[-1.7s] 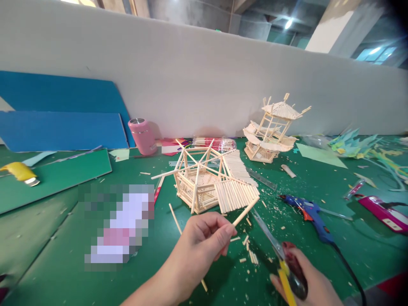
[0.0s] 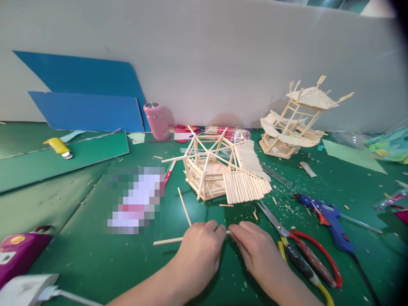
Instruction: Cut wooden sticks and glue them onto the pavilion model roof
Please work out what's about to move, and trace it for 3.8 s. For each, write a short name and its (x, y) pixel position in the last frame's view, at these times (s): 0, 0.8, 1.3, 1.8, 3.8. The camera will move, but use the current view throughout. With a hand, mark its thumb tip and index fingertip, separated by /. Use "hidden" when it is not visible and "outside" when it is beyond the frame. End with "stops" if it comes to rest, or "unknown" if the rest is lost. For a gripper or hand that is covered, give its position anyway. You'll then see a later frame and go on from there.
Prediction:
scissors with red and yellow handles: (293, 243) (293, 243) (293, 243) (293, 243) (268, 268)
long wooden stick: (194, 237) (206, 254) (204, 228) (214, 216) (208, 214)
left hand: (218, 236)/(220, 244) (233, 276)/(234, 288) (232, 226)/(234, 235) (235, 229)/(242, 228) (228, 226)/(237, 231)
right hand: (234, 235)/(230, 245) (251, 273)/(248, 294) (263, 225)/(257, 243) (254, 222)/(246, 233) (266, 247)/(261, 268)

